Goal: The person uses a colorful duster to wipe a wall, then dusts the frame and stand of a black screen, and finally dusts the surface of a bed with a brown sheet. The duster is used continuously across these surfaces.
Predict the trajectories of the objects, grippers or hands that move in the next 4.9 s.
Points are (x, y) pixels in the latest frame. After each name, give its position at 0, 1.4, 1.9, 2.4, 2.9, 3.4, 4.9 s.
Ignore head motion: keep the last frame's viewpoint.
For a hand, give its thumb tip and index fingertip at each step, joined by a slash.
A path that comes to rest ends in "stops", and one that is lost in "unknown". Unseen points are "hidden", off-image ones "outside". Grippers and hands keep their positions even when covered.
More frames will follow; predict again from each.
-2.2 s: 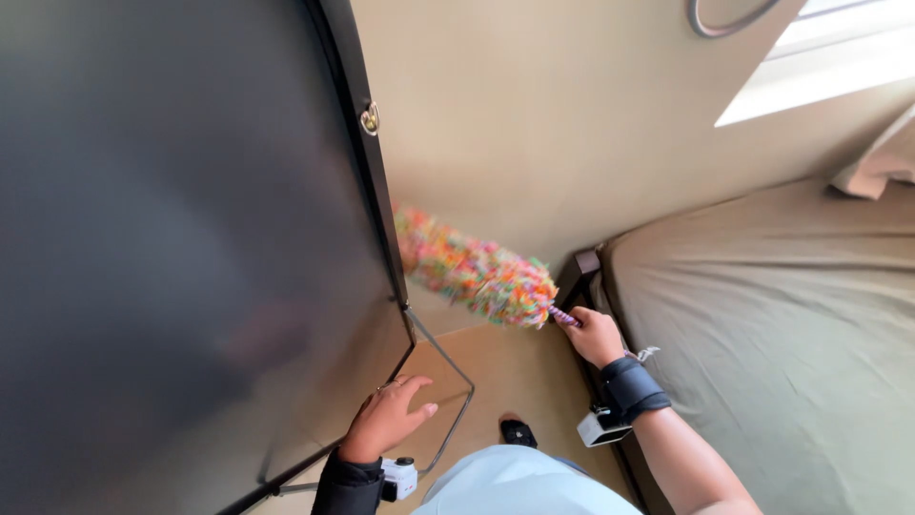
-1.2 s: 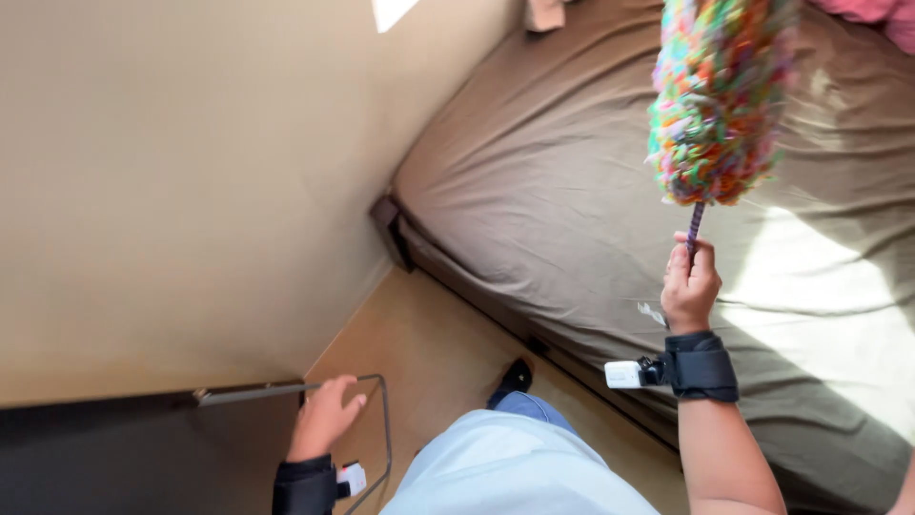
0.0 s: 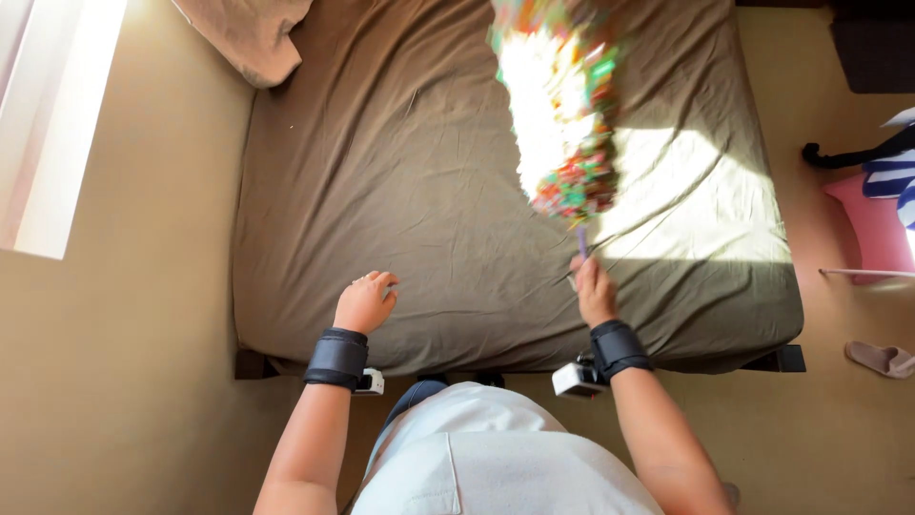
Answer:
multicolored fluffy duster: (558, 114) (595, 140) (598, 151) (684, 214) (725, 252) (733, 205) (595, 50)
left hand: (392, 294)/(392, 284) (368, 282)/(370, 275) (378, 291)/(375, 281) (454, 301)/(447, 282) (495, 302)/(490, 285) (496, 317)/(488, 299) (369, 336)/(365, 327)
right hand: (586, 267)/(576, 273) (615, 275)/(607, 293) (634, 262)/(627, 286) (709, 317)/(704, 332) (737, 352)/(732, 365) (749, 322)/(740, 335) (612, 226)/(611, 230)

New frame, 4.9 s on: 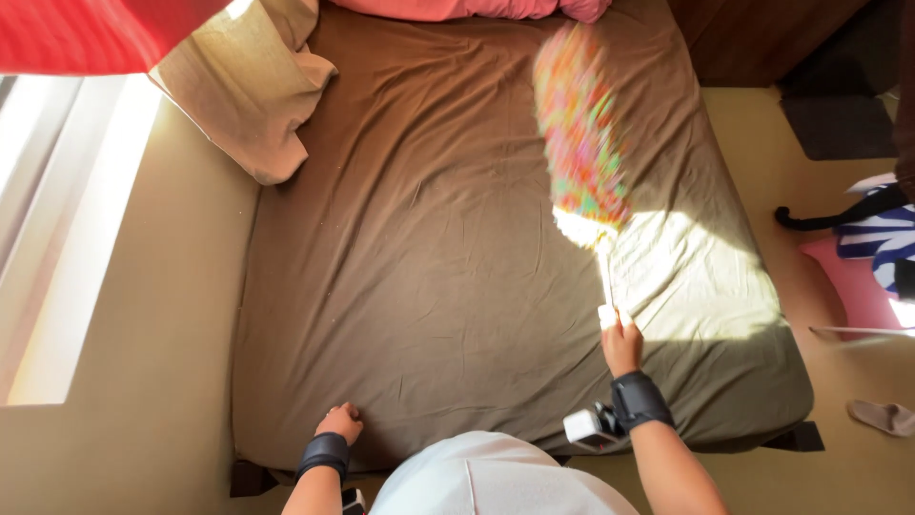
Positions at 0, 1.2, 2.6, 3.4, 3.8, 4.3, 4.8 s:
multicolored fluffy duster: (582, 150) (546, 176) (611, 236) (651, 154) (669, 181) (596, 167) (538, 246)
left hand: (361, 423)/(356, 411) (352, 408)/(352, 408) (385, 362)/(380, 355) (447, 364)/(438, 360) (488, 334)/(480, 328) (520, 234)/(517, 222) (537, 285)/(531, 279)
right hand: (607, 312)/(605, 313) (592, 299)/(584, 303) (634, 331)/(635, 344) (662, 273)/(657, 280) (659, 285)/(661, 281) (637, 256)/(631, 268) (639, 291)/(642, 294)

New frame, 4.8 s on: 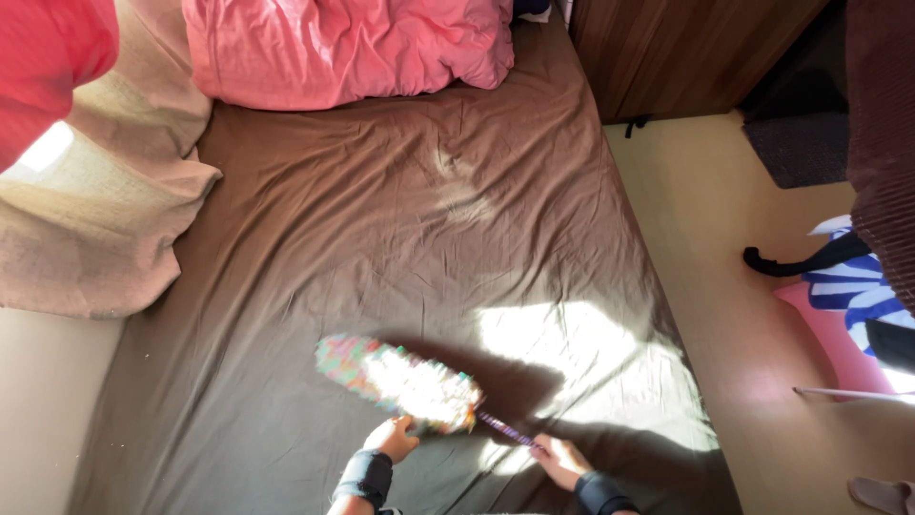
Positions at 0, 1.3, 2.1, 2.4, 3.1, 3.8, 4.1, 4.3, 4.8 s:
multicolored fluffy duster: (412, 388) (506, 318) (475, 265) outside (547, 335) (221, 334) (495, 251) (596, 327) (290, 373)
left hand: (415, 436)/(412, 423) outside outside outside (240, 443)/(245, 419) (271, 405)/(268, 363) (267, 415)/(258, 371) (268, 413)/(259, 371) (278, 433)/(274, 391)
right hand: (534, 445)/(541, 445) (544, 434)/(540, 437) (467, 431)/(468, 424) (256, 510)/(275, 501) (495, 424)/(481, 433) (332, 369)/(348, 369) (474, 354)/(471, 358) (481, 367)/(482, 364) (394, 432)/(405, 432)

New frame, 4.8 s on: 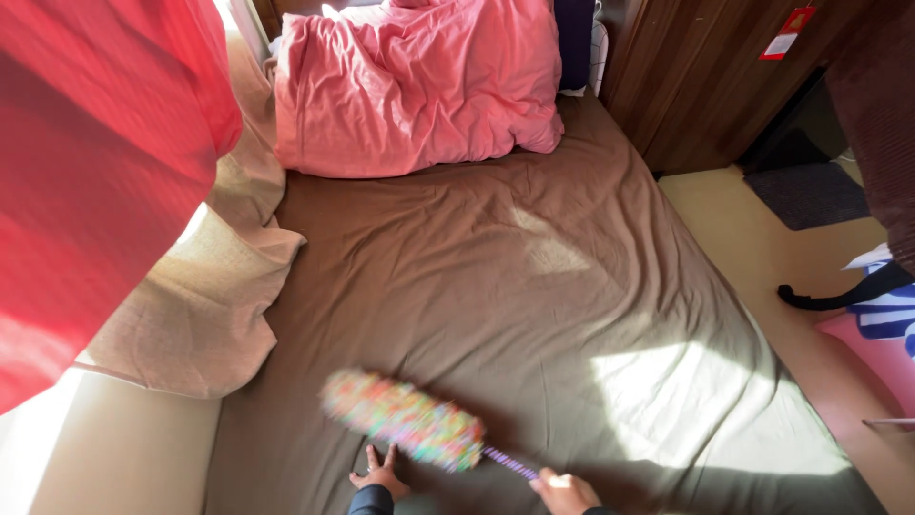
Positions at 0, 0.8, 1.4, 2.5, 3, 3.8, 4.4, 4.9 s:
multicolored fluffy duster: (415, 425) (449, 428) (718, 376) (798, 368) (560, 447) (423, 452) (474, 378) (412, 465)
left hand: (410, 492)/(395, 446) outside/(407, 501) outside outside outside outside outside outside/(396, 470)
right hand: (538, 480)/(547, 480) outside (729, 485)/(731, 500) (799, 497)/(793, 510) (699, 499)/(703, 500) outside (537, 482)/(546, 484) outside

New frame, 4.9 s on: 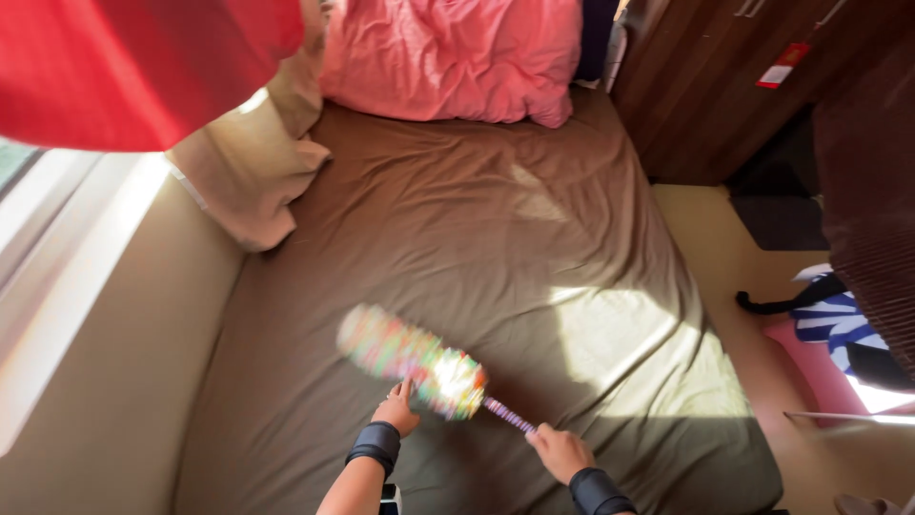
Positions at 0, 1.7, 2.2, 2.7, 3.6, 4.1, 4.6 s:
multicolored fluffy duster: (422, 368) hidden (388, 359) (516, 291) hidden hidden hidden
left hand: (419, 417)/(406, 373) outside outside (310, 502)/(302, 485) (336, 412)/(324, 390) (356, 432)/(334, 410) (359, 448)/(352, 433)

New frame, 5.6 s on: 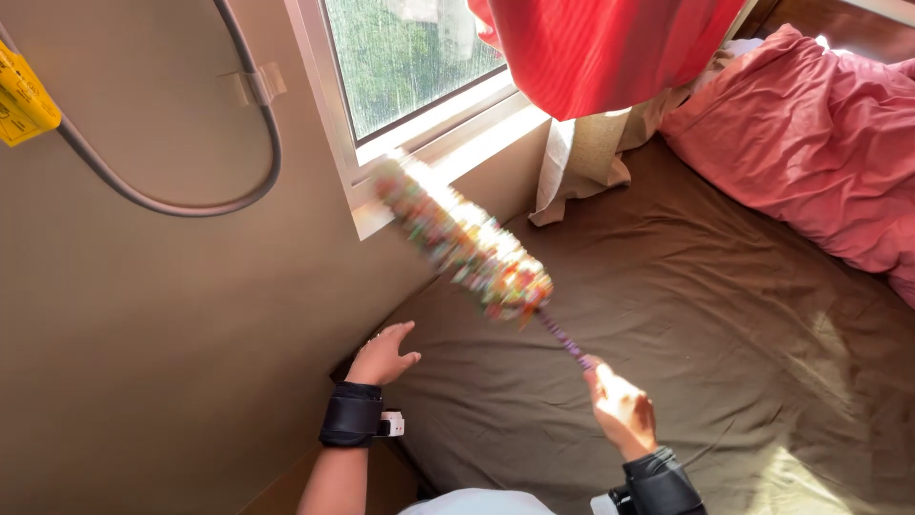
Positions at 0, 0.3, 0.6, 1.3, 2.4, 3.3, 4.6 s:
multicolored fluffy duster: (475, 249) (578, 216) (488, 245) (518, 219) (757, 472) (738, 421) (576, 380)
left hand: (416, 358)/(410, 326) (446, 321)/(438, 283) (444, 307)/(431, 273) (444, 302)/(425, 253) (489, 422)/(505, 397) (475, 429)/(482, 414) (481, 408)/(491, 387)
right hand: (596, 367)/(596, 355) (611, 350)/(614, 343) (587, 356)/(589, 350) (597, 347)/(599, 343) outside outside (625, 495)/(630, 507)

